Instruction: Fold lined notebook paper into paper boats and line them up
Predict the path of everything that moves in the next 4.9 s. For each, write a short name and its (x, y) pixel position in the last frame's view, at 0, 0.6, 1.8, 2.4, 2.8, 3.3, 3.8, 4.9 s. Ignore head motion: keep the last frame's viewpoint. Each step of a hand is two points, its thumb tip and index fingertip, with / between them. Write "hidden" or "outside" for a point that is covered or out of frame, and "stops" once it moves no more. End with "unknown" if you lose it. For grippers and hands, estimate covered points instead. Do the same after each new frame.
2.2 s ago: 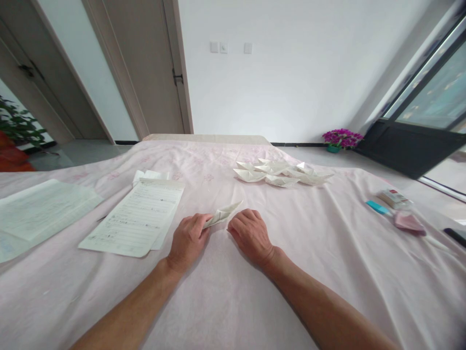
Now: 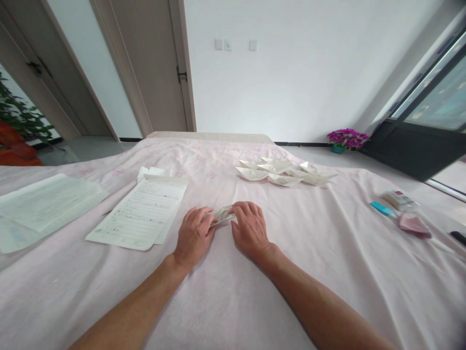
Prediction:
lined paper boat: (224, 216) (224, 217) (224, 218) (224, 217) (223, 218) (222, 218) (222, 219) (221, 225)
right hand: (236, 221)/(231, 214) (240, 222)/(231, 213) (243, 224)/(233, 215) (242, 222)/(234, 219) (242, 223)/(233, 221) (241, 221)/(233, 218) (231, 223)/(231, 222) (225, 227)/(224, 228)

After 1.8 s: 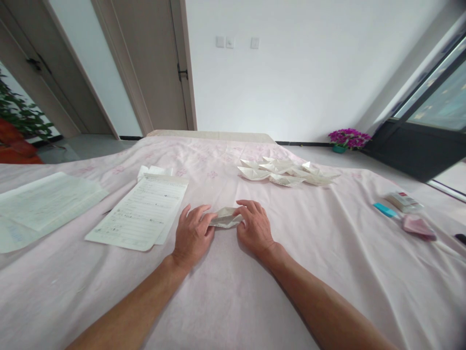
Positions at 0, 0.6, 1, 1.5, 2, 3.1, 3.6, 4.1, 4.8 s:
left hand: (211, 224)/(216, 216) (209, 223)/(216, 217) (208, 223)/(216, 216) (211, 224)/(216, 219) (214, 224)/(216, 222) (220, 225)/(217, 230) (218, 225)/(207, 230) (214, 225)/(203, 234) (213, 224)/(211, 216)
right hand: (245, 224)/(235, 216) (244, 223)/(235, 219) (244, 224)/(235, 222) (243, 222)/(234, 218) (232, 223)/(232, 222) (227, 228)/(225, 228) (232, 221)/(237, 225) (241, 217)/(242, 221) (243, 214)/(240, 203)

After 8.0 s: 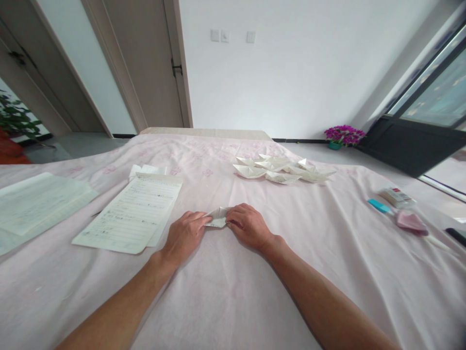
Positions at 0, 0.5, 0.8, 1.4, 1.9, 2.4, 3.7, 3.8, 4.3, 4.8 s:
right hand: (230, 223)/(227, 225) (230, 222)/(228, 224) (230, 221)/(231, 225) (231, 220)/(231, 223) (232, 219)/(232, 223) (233, 219)/(234, 222) (235, 220)/(231, 218) (235, 219)/(230, 217) (237, 220)/(229, 207) (237, 221)/(227, 213)

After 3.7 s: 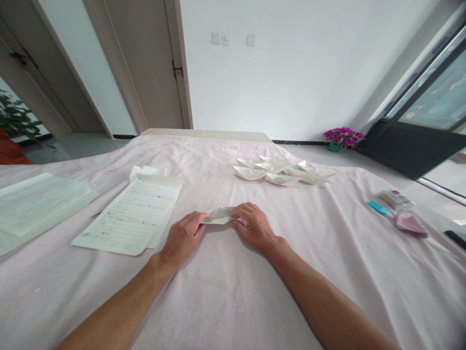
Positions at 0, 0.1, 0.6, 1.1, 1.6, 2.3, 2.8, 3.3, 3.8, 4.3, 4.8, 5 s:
left hand: (203, 224)/(210, 219) (203, 224)/(208, 213) (205, 224)/(211, 214) (205, 225)/(212, 214) (203, 225)/(212, 215) (203, 225)/(212, 219) (197, 221)/(204, 208) (200, 220)/(202, 207) (204, 223)/(210, 215) stops
right hand: (235, 221)/(231, 219) (235, 221)/(231, 218) (237, 221)/(229, 208) (237, 223)/(227, 214) (236, 221)/(229, 216) (237, 220)/(229, 216) (242, 218)/(232, 205) (240, 218)/(231, 206) (230, 221)/(226, 215) (230, 221)/(226, 223) stops

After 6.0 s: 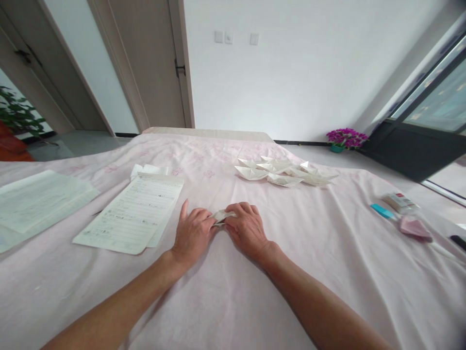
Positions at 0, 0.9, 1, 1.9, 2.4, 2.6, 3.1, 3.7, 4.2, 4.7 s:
lined paper boat: (221, 218) (220, 221) (220, 221) (224, 212) (225, 213) (225, 216) (223, 214) (222, 214) (219, 213) (219, 207)
left hand: (217, 225)/(218, 224) (216, 223)/(215, 225) (217, 224)/(216, 225) (220, 217)/(219, 202) (221, 220)/(224, 206) (220, 217)/(220, 209) (217, 214)/(217, 212) (220, 217)/(217, 215) (216, 216)/(213, 217) (217, 214)/(218, 216)
right hand: (225, 224)/(226, 227) (227, 219)/(229, 220) (227, 219)/(229, 221) (226, 213)/(231, 219) (226, 215)/(230, 218) (224, 218)/(226, 219) (223, 216)/(222, 220) (224, 214)/(225, 223) (223, 214)/(227, 224) (228, 215)/(232, 226)

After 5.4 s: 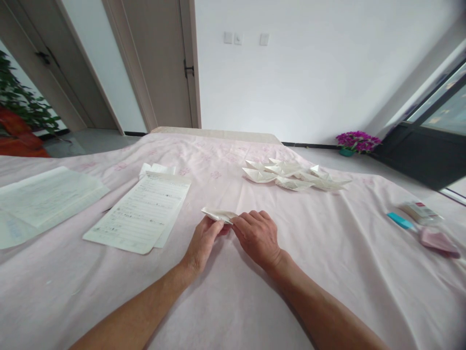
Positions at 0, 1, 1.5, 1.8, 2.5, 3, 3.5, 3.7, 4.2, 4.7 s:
left hand: (226, 219)/(229, 217) (225, 229)/(227, 223) (221, 230)/(223, 220) (221, 232)/(221, 222) (218, 223)/(216, 210) (218, 225)/(218, 210) (219, 221)/(215, 209) (217, 213)/(210, 205) (206, 206)/(208, 205) (215, 215)/(214, 205)
right hand: (234, 223)/(235, 226) (231, 223)/(231, 224) (229, 224)/(230, 227) (228, 226)/(227, 229) (240, 219)/(233, 215) (231, 227)/(231, 230) (236, 223)/(234, 229) (239, 222)/(236, 225) (243, 221)/(238, 219) (247, 217)/(242, 219)

